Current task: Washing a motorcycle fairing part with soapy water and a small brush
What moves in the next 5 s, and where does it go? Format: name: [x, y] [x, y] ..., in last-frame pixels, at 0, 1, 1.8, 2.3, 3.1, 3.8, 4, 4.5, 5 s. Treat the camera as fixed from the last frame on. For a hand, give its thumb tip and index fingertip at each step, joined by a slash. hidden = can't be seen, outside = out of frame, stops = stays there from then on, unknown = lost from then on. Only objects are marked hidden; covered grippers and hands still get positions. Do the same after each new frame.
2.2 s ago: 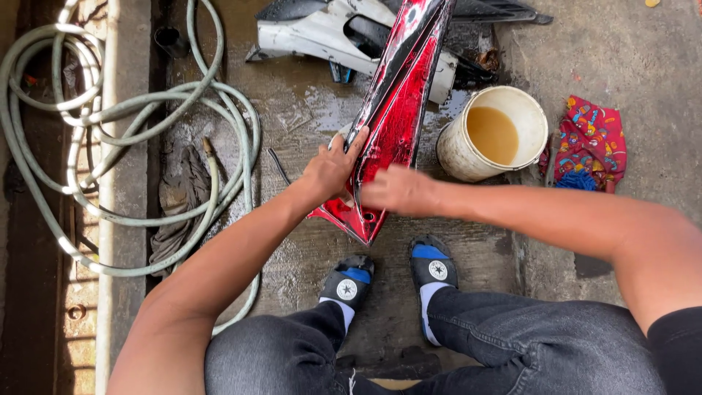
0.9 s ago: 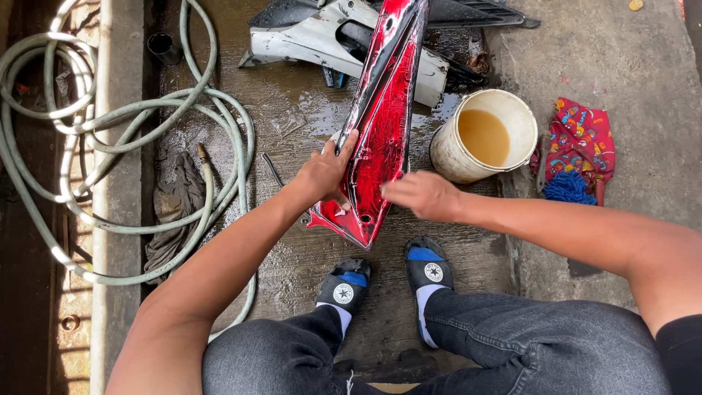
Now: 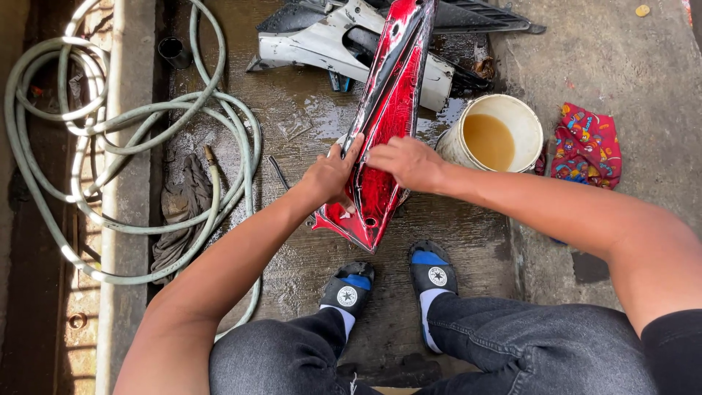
small red-handled scrubbing tool: [373, 162] [413, 158] [431, 155] [431, 160] [440, 204] stops
left hand: [353, 209]/[358, 134] [358, 208]/[356, 133] [359, 167]/[358, 124] [360, 201]/[346, 132] [362, 202]/[352, 137] [358, 205]/[341, 140] stops
right hand: [391, 155]/[367, 160] [423, 151]/[398, 142] [410, 136]/[416, 125] [421, 143]/[423, 127] [494, 111]/[494, 110] [457, 102]/[451, 111] [394, 123]/[385, 135] [388, 144]/[385, 115] [387, 212]/[373, 183]

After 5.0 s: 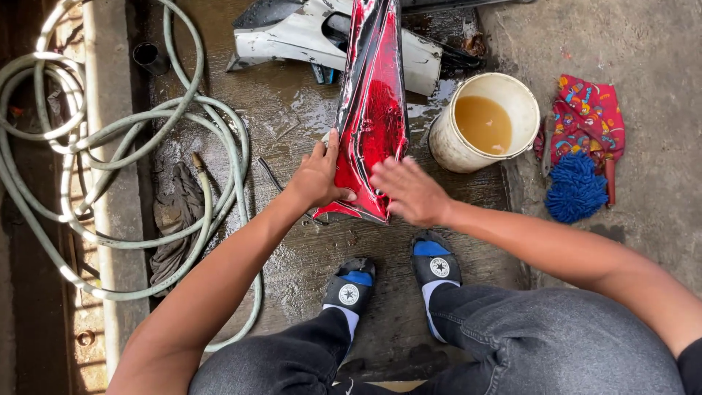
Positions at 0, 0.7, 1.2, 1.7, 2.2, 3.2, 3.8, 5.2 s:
red motorcycle fairing panel: [373, 104] [376, 109] [367, 103] [363, 84] [369, 86] [366, 89] [374, 95] [374, 95]
small red-handled scrubbing tool: [436, 190] [433, 189] [438, 110] [387, 178] [383, 177] [383, 182] [390, 195] [384, 193]
left hand: [356, 199]/[332, 130] [357, 198]/[334, 129] [350, 194]/[331, 129] [354, 175]/[317, 129] [362, 176]/[316, 137] [359, 177]/[322, 142] stops
right hand: [384, 205]/[368, 176] [441, 200]/[444, 193] [463, 104]/[427, 102] [392, 193]/[378, 170] [371, 204]/[374, 174] [380, 211]/[376, 179] [397, 221]/[383, 197] [394, 215]/[374, 198]

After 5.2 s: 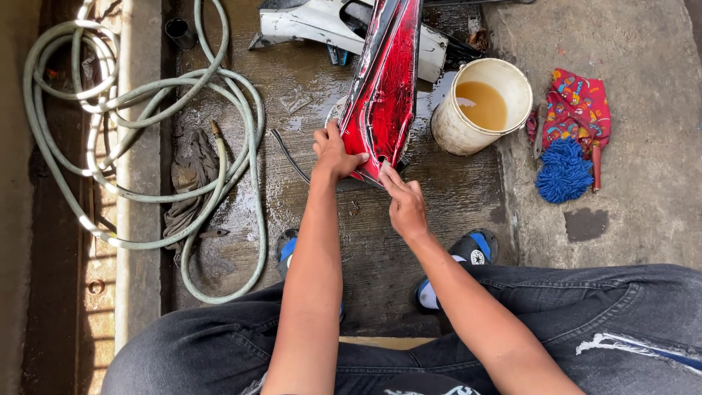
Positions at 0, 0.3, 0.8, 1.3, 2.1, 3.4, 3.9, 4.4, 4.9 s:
small red-handled scrubbing tool: [386, 168] [383, 161] [382, 157] [381, 159] [378, 157] [384, 149] [385, 143] [380, 158] [384, 151]
left hand: [367, 158]/[336, 121] [367, 158]/[336, 120] [366, 159]/[334, 121] [365, 155]/[334, 116] [364, 156]/[330, 119] [372, 178]/[355, 110] stops
right hand: [394, 193]/[377, 174] [395, 184]/[373, 167] [426, 154]/[386, 163] [409, 163]/[381, 167] [405, 164]/[379, 167] [408, 152]/[379, 154] [404, 149]/[380, 150] [399, 166]/[380, 166] [394, 155]/[380, 152]

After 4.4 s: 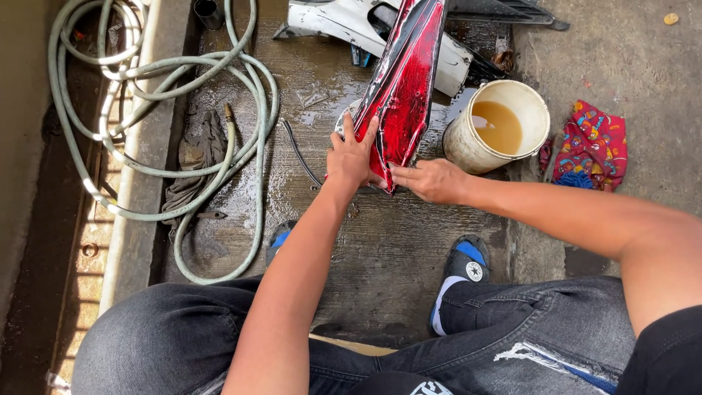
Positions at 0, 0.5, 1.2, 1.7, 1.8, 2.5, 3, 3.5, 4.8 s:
small red-handled scrubbing tool: [394, 169] [398, 162] [403, 163] [402, 170] [405, 157] [402, 170] [400, 167] [402, 155] [393, 171]
right hand: [411, 179]/[392, 177] [408, 167]/[394, 163] [415, 168]/[403, 164] [411, 181]/[403, 175] [414, 163]/[406, 160] [413, 178]/[402, 173] [411, 172]/[406, 169] [411, 161]/[402, 159] [410, 169]/[389, 172]

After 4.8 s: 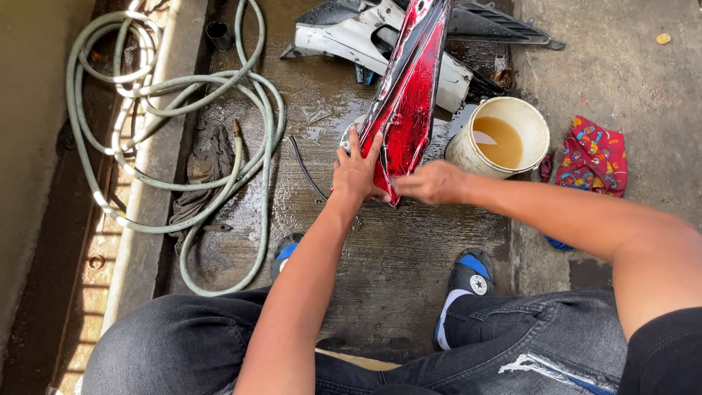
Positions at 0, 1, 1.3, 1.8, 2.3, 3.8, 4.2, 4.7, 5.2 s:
small red-handled scrubbing tool: [396, 183] [403, 198] [404, 197] [406, 186] [404, 193] [419, 221] [423, 214] [421, 214] [408, 193]
right hand: [413, 182]/[392, 185] [413, 205]/[403, 202] [410, 207]/[402, 204] [415, 196]/[408, 194] [413, 200]/[407, 199] [412, 213]/[404, 208] [415, 202]/[408, 198] stops

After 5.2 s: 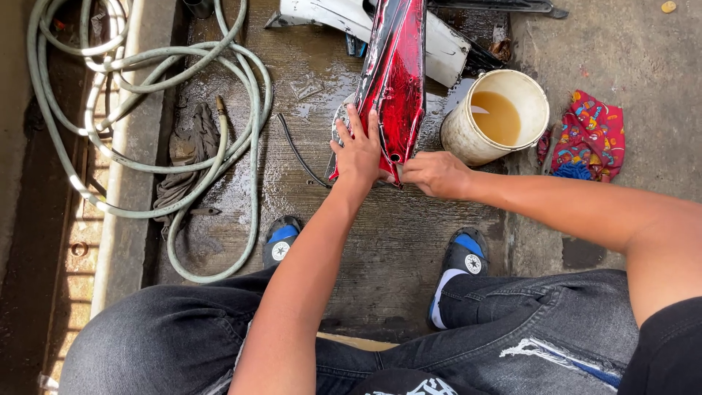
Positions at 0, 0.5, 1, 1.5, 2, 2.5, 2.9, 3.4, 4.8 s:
right hand: [410, 176]/[403, 179] [414, 172]/[404, 176] [416, 175]/[407, 179] [412, 175]/[404, 178] [408, 184]/[403, 180] [408, 187]/[403, 184] [410, 180]/[401, 185] [414, 173]/[402, 181] [418, 195]/[401, 189]

